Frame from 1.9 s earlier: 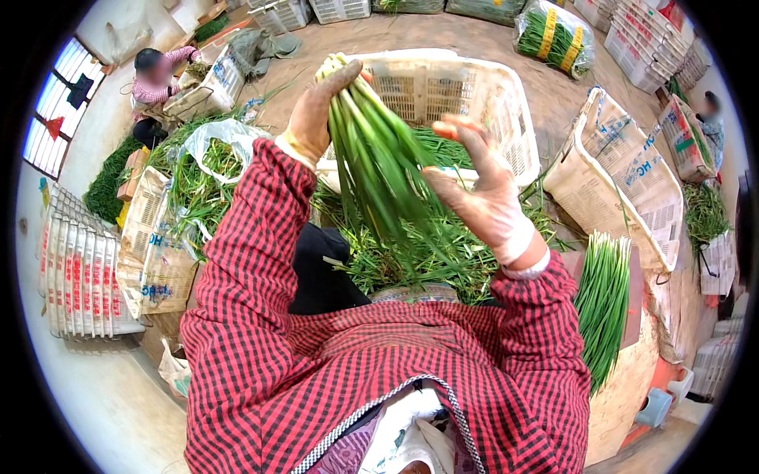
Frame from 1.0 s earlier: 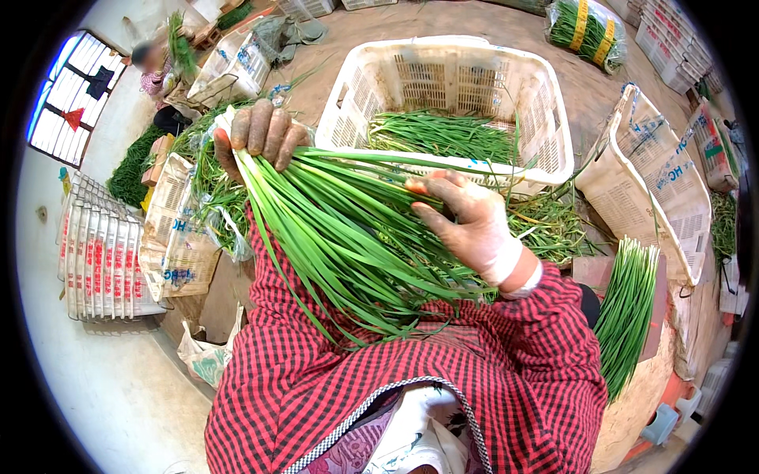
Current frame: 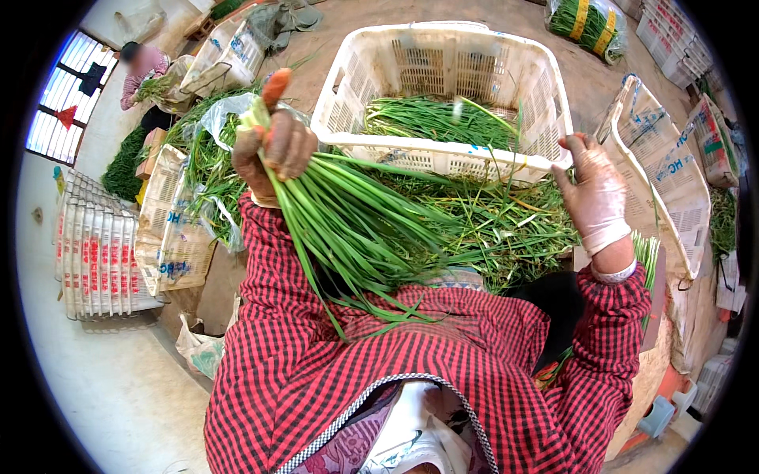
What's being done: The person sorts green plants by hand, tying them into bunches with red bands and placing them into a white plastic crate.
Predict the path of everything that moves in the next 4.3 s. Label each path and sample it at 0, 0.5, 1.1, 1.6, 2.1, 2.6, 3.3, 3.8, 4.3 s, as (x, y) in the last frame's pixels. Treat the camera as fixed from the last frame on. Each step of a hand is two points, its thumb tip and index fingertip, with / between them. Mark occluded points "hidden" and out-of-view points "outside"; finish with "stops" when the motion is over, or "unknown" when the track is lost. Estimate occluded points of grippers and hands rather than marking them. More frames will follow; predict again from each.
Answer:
handful of green garlic chives: (338, 207) (340, 214) (331, 220) (350, 202) (390, 149) (562, 153) (623, 299) hidden hidden
left hand: (254, 129)/(287, 71) (218, 159)/(222, 158) (205, 179)/(204, 170) (212, 143)/(217, 137) (254, 150)/(260, 144) (467, 26)/(501, 23) (595, 292)/(599, 279) (584, 301)/(588, 284) (580, 298)/(582, 284)
right hand: (562, 158)/(566, 141) (426, 221)/(427, 180) (420, 237)/(420, 215) (480, 210)/(483, 180) (539, 182)/(551, 154) (532, 137)/(553, 74) (612, 280)/(647, 276) (649, 280)/(645, 285) (639, 306)/(644, 296)

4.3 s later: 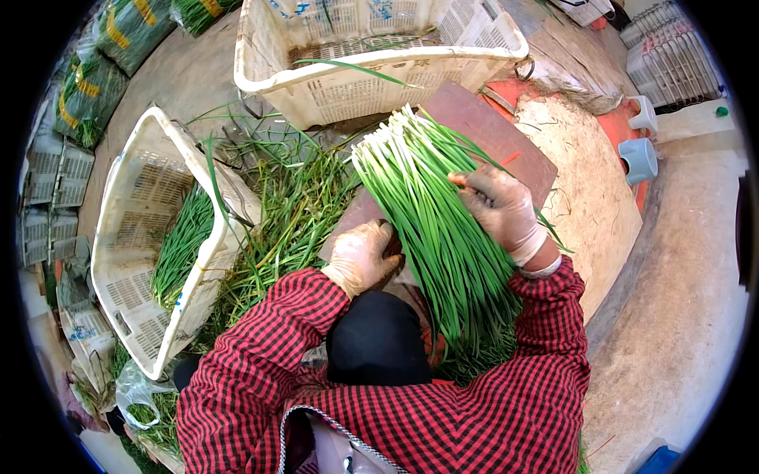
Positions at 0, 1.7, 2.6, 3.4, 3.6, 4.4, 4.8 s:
large bundle of green garlic chives: (439, 219) (439, 219) (418, 242) (424, 245) (423, 241) (424, 244) (417, 244)
red tie band: (510, 159) (470, 140) (412, 236) (414, 224) (413, 215) (404, 237) (401, 242)
left hand: (395, 255)/(383, 239) (369, 245)/(374, 239) (399, 244)/(404, 245) (405, 227)/(408, 234) (409, 218)/(410, 225) (346, 199)/(338, 182) (247, 179)/(247, 153)
right hand: (465, 194)/(460, 179) (460, 145)/(467, 137) (415, 197)/(415, 192) (417, 221)/(411, 210) (420, 225)/(415, 198) (414, 208)/(418, 206) (408, 214)/(413, 211)

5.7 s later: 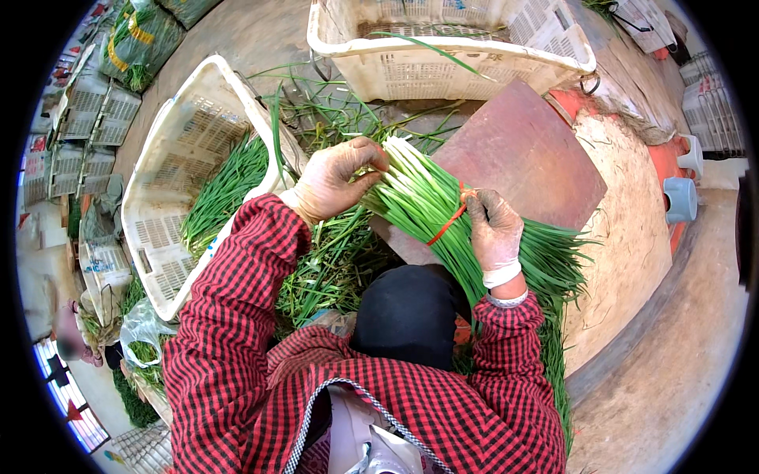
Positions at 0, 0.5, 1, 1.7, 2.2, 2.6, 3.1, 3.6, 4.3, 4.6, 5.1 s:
large bundle of green garlic chives: (468, 228) (506, 229) (502, 204) (505, 209) (503, 196) (630, 173) (595, 210) (496, 204) (448, 167) (262, 190) (192, 366)
red tie band: (452, 219) (488, 221) (479, 197) (478, 207) (472, 179) (563, 153) (483, 192) (424, 191) (315, 213) (191, 286) (166, 401)
left hand: (375, 176)/(383, 168) (434, 162)/(443, 152) (405, 200)/(407, 183) (449, 235)/(482, 166) (449, 228)/(454, 170) (545, 257)/(563, 143) (480, 231)/(482, 170) (429, 249)/(426, 180) (367, 218)/(370, 173) (229, 283)/(194, 237) (172, 364)/(155, 353)
right hand: (467, 198)/(471, 197) (536, 202)/(525, 210) (497, 177)/(493, 174) (475, 207)/(484, 203) (468, 246)/(460, 251) (499, 265)/(533, 211) (471, 234)/(479, 223) (441, 203)/(442, 192) (362, 215)/(356, 170) (359, 240)/(357, 208) (210, 378)/(186, 332)

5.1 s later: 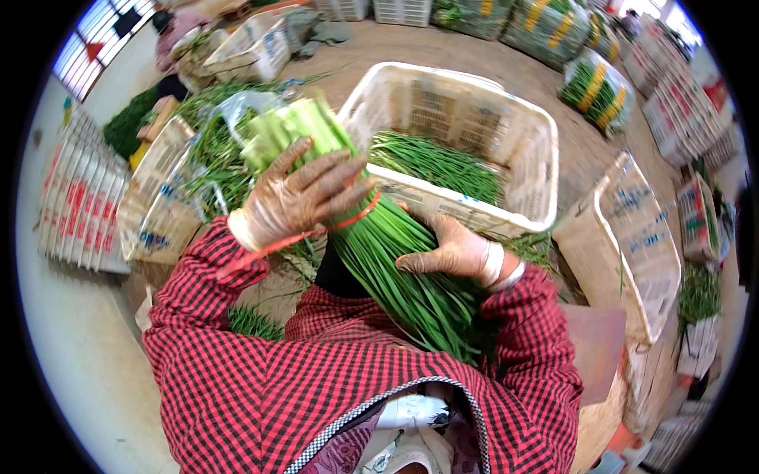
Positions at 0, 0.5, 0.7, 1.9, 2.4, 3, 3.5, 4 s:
large bundle of green garlic chives: (374, 231) (333, 220) (317, 244) (241, 267) (226, 265) (222, 359) (215, 373) hidden
red tie band: (350, 219) (268, 186) (239, 188) (180, 257) (164, 255) (194, 396) (186, 394) hidden
left hand: (332, 195)/(365, 173) (338, 224)/(348, 205) (294, 222)/(308, 210) (237, 272)/(235, 263) (225, 277)/(216, 268) (213, 366)/(210, 376) (226, 346)/(211, 352) (439, 197)/(452, 180)
right hand: (401, 267)/(394, 206) (337, 226)/(345, 157) (357, 257)/(346, 189) (291, 279)/(294, 274) (314, 202)/(311, 205) (418, 200)/(411, 192) (527, 214)/(525, 207) (545, 425)/(545, 422)

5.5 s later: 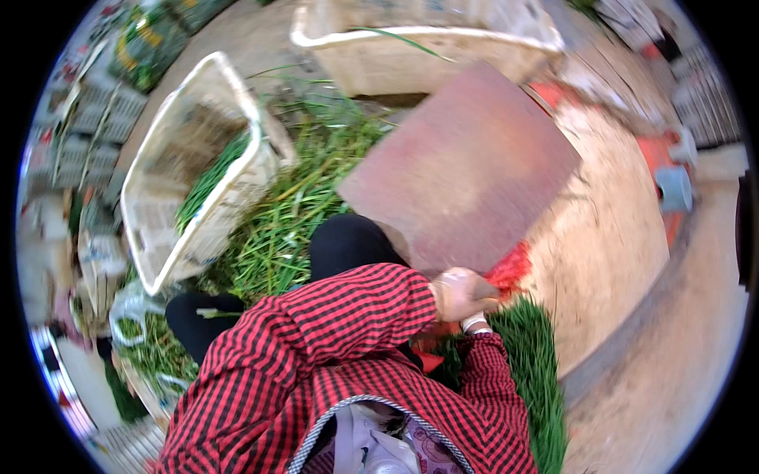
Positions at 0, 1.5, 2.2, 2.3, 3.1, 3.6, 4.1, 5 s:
handful of untrimmed garlic chives: hidden (220, 217) (205, 189) (204, 185) (106, 233) (262, 214) (262, 226) (261, 262)
left hand: (493, 305)/(487, 302) (158, 262)/(141, 262) (152, 264)/(133, 262) (153, 257)/(136, 251) (99, 229)/(107, 201) (252, 258)/(265, 231) (261, 219)/(294, 193) (260, 262)/(283, 253)
right hand: (450, 291)/(457, 279) (208, 229)/(194, 202) (189, 183)/(189, 176) (187, 172)/(187, 166) (129, 279)/(77, 202) (286, 243)/(303, 196) (223, 259)/(278, 220) (312, 318)/(294, 269)

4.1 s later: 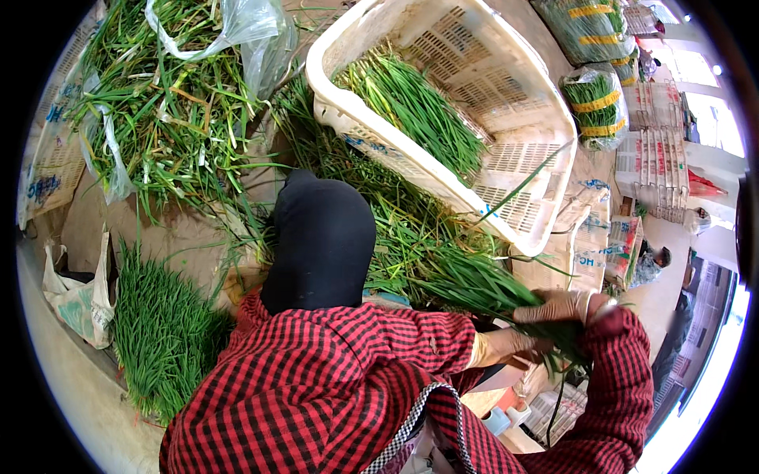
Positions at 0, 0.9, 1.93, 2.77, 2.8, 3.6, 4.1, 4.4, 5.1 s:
handful of untrimmed garlic chives: (498, 294) (470, 303) (340, 296) (346, 289) (345, 290) (335, 305) (342, 298) (332, 280) (349, 271)
left hand: (543, 342)/(547, 344) (496, 326)/(496, 329) (262, 374)/(287, 330) (289, 376)/(305, 323) (289, 377)/(306, 325) (275, 374)/(292, 334) (274, 363)/(294, 313) (264, 354)/(277, 303) (264, 337)/(285, 287)
right hand: (513, 319)/(511, 312) (459, 367)/(482, 336) (501, 241)/(491, 235) (455, 235)/(453, 219) (461, 234)/(459, 218) (435, 287)/(441, 273) (489, 253)/(490, 241) (467, 281)/(475, 239) (463, 266)/(458, 262)

